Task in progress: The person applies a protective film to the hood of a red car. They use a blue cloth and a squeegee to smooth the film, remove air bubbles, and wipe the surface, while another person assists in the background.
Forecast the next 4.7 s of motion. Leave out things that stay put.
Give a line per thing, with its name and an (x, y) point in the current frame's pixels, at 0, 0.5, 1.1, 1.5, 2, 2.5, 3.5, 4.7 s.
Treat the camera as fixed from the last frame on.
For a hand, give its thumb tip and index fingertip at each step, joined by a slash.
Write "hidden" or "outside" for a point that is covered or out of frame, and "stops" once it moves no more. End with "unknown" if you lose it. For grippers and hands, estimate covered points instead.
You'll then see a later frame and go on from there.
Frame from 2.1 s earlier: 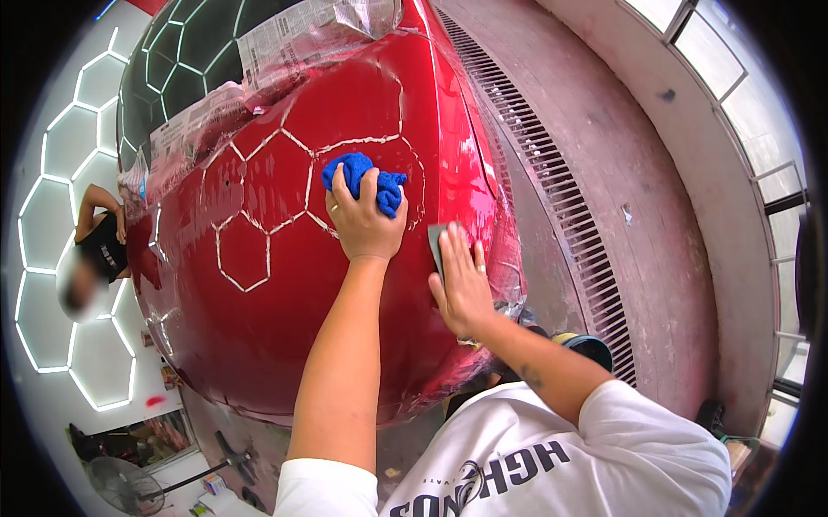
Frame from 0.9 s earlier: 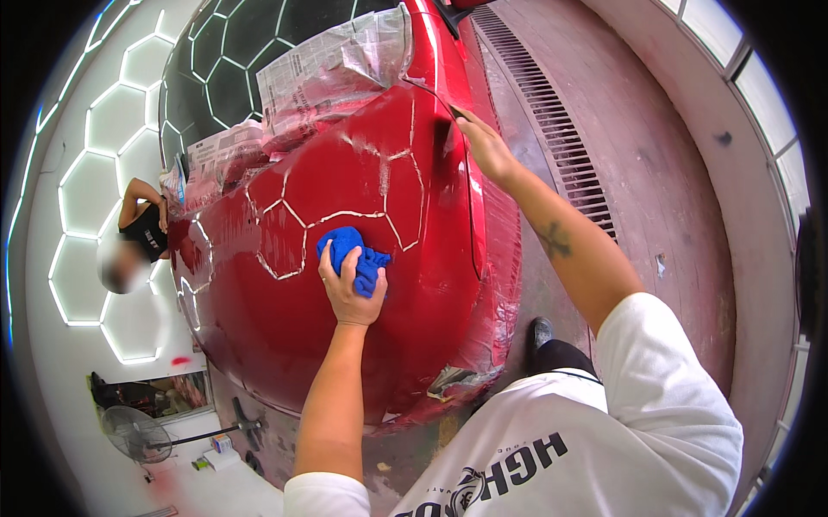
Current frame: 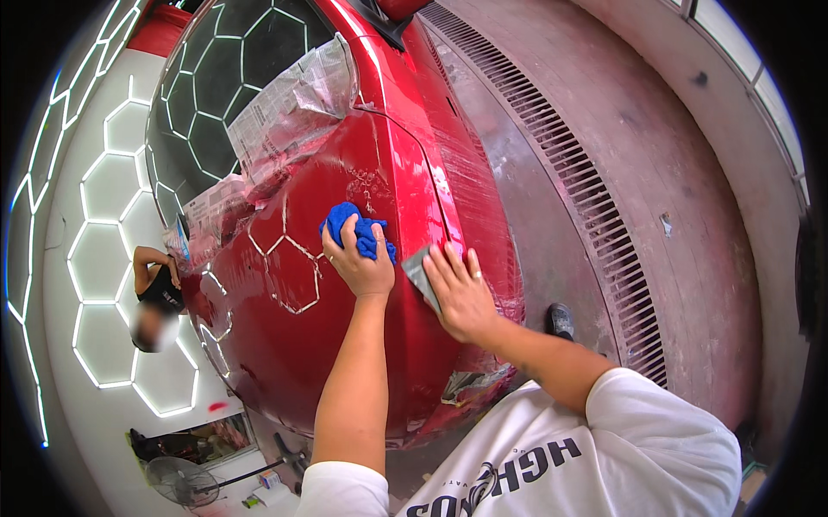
flat gray-green squeegee pad: (422, 275) (421, 219) (422, 200) (417, 196) (387, 137) (394, 202) (416, 158) (389, 135)
right hand: (430, 297)/(429, 258) (424, 240)/(432, 204) (425, 219)/(433, 183) (418, 213)/(426, 176) (388, 155)/(397, 121) (403, 227)/(403, 185) (434, 180)/(412, 144) (402, 166)/(398, 126)

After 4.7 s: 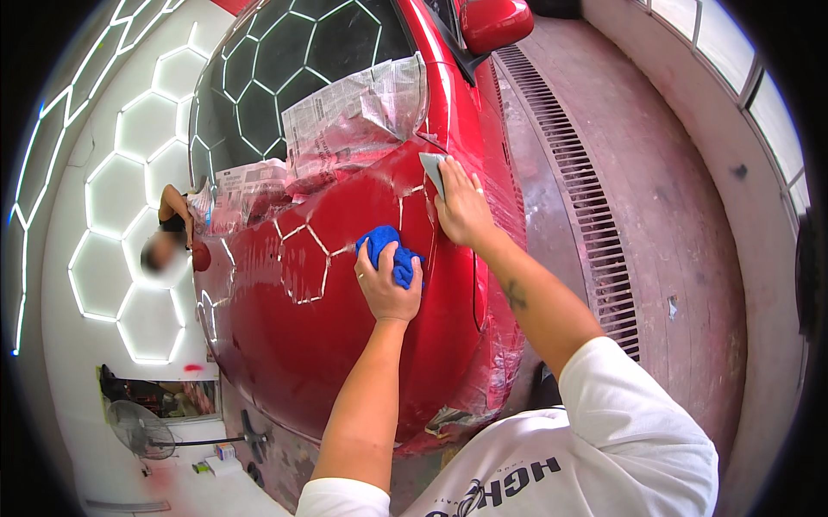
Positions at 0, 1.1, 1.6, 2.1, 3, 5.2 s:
blue cloth: (389, 255) (382, 260) (387, 253) (382, 258) (387, 257) (450, 314)
flat gray-green squeegee pad: (433, 173) (435, 258) (454, 207) (503, 166) (450, 251) hidden
left hand: (414, 259)/(393, 242) (407, 266)/(386, 248) (410, 260)/(391, 242) (406, 265)/(387, 246) (414, 264)/(392, 244) (471, 344)/(468, 321)
right hand: (439, 207)/(444, 167) (436, 280)/(450, 241) (450, 227)/(466, 197) (499, 163)/(493, 153) (446, 271)/(462, 240) (620, 350)/(620, 350)

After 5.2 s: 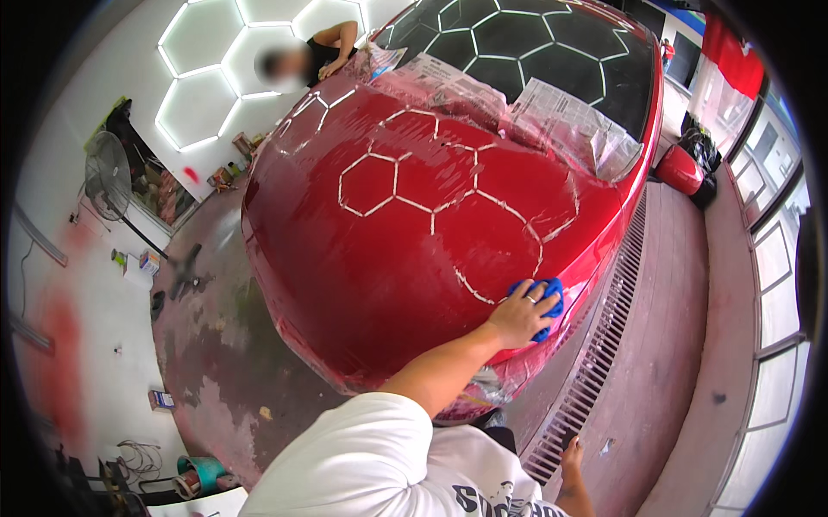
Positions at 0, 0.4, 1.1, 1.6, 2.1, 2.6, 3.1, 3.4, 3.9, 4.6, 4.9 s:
blue cloth: (541, 304) (366, 305) (359, 298) (434, 390) (471, 500) (449, 486) (485, 496) (538, 450) (422, 286) (459, 286) (501, 264)
flat gray-green squeegee pad: hidden hidden (490, 509) outside (474, 514) outside outside hidden hidden hidden hidden
left hand: (536, 336)/(550, 317) (388, 327)/(383, 306) (376, 316)/(368, 294) (443, 398)/(446, 381) (467, 505)/(479, 496) (442, 488)/(453, 481) (488, 501)/(494, 486) (538, 450)/(542, 433) (436, 327)/(438, 285) (488, 323)/(483, 277) (531, 294)/(523, 246)
right hand: (577, 436)/(571, 439) (532, 490)/(531, 494) (489, 516)/(495, 514) outside outside/(475, 515) (453, 497)/(463, 486) outside/(513, 514) outside outside outside/(545, 516) (547, 513)/(550, 506)

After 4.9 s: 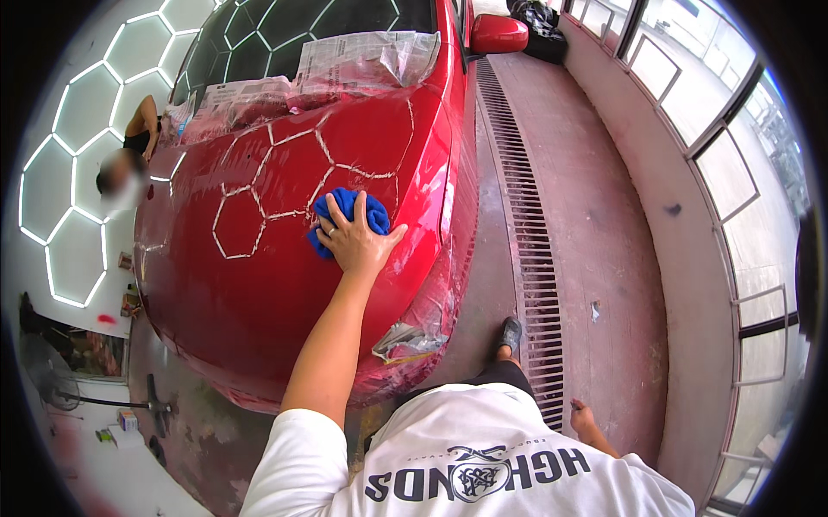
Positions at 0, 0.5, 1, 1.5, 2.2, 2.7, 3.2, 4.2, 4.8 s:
blue cloth: (351, 220) (382, 135) (393, 116) (360, 224) (368, 155) (345, 138) stops
flat gray-green squeegee pad: hidden hidden hidden (592, 323) (512, 214) (401, 106) (418, 126) (420, 120) (485, 116)
left hand: (399, 228)/(361, 191) (423, 147)/(387, 109) (426, 135)/(398, 97) (395, 240)/(365, 213) (403, 161)/(390, 147) (376, 138)/(360, 124) (375, 137)/(360, 123) (378, 136)/(360, 121) (376, 133)/(349, 114)
right hand: (573, 407)/(571, 399) (600, 360)/(596, 350) (602, 370)/(596, 360) (591, 323)/(589, 312) (450, 132)/(440, 118) (413, 123)/(403, 102) (424, 134)/(414, 114) (425, 131)/(416, 109) (430, 90)/(416, 81)

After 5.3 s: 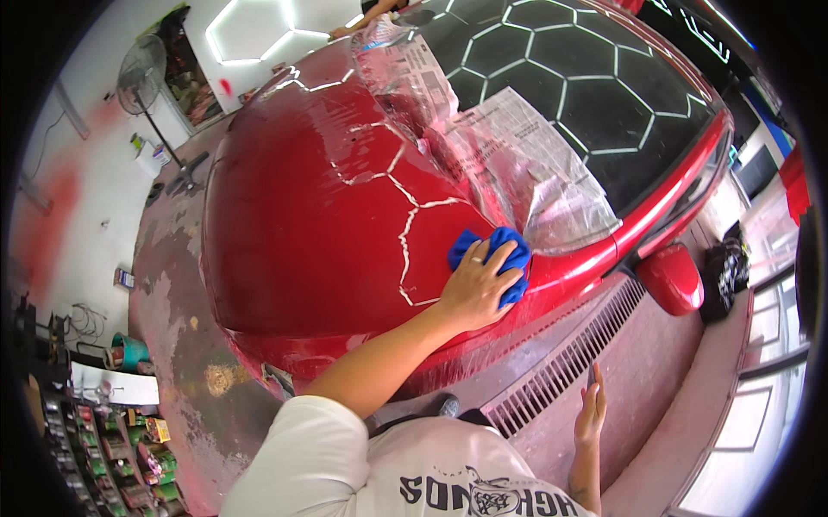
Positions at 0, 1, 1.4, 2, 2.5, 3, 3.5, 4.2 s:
blue cloth: (492, 262) (377, 256) (279, 288) (277, 294) (278, 286) (424, 263) (340, 150) (359, 98)
flat gray-green squeegee pad: (593, 377) (488, 246) (473, 238) (356, 109) (402, 174) (495, 226) (490, 249) (506, 259)
left hand: (511, 292)/(519, 265) (412, 267)/(393, 252) (307, 285)/(285, 272) (306, 302)/(285, 283) (306, 286)/(282, 267) (454, 290)/(445, 238) (369, 162)/(360, 140) (376, 104)/(375, 91)
right hand: (595, 381)/(594, 364) (498, 274)/(489, 243) (484, 270)/(472, 239) (348, 113)/(354, 103) (403, 195)/(400, 173) (498, 258)/(494, 226) (493, 275)/(493, 252) (503, 278)/(506, 264)

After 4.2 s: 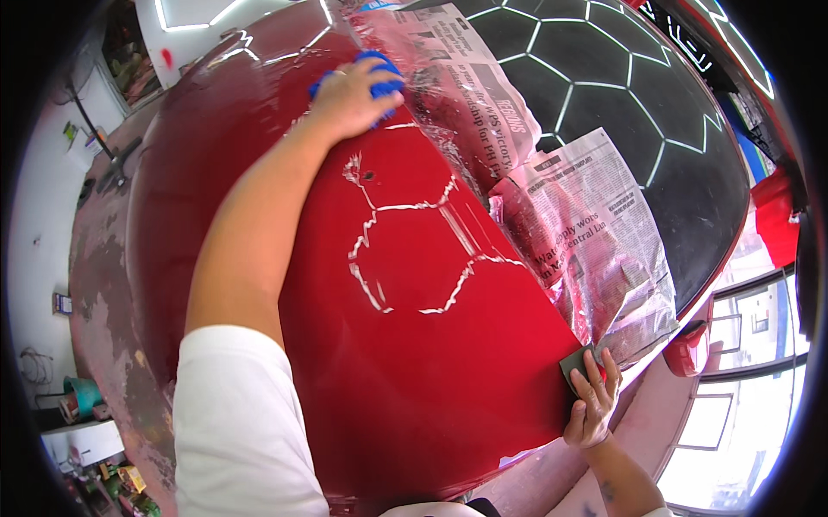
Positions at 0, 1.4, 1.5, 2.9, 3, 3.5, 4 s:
blue cloth: (362, 85) (395, 387) (355, 381) (324, 386) (316, 391) (324, 382) (569, 364)
flat gray-green squeegee pad: (577, 370) (560, 392) (557, 391) (519, 302) (551, 357) (533, 248) (651, 350)
left hand: (393, 100)/(388, 78) (477, 363)/(463, 352) (398, 362)/(369, 353) (373, 377)/(338, 361) (366, 381)/(328, 365) (363, 369)/(299, 356) (591, 384)/(590, 332)
right hand: (578, 398)/(573, 372) (550, 420)/(552, 389) (545, 424)/(550, 392) (528, 344)/(520, 305) (556, 393)/(548, 360) (539, 300)/(511, 248) (675, 354)/(650, 323)

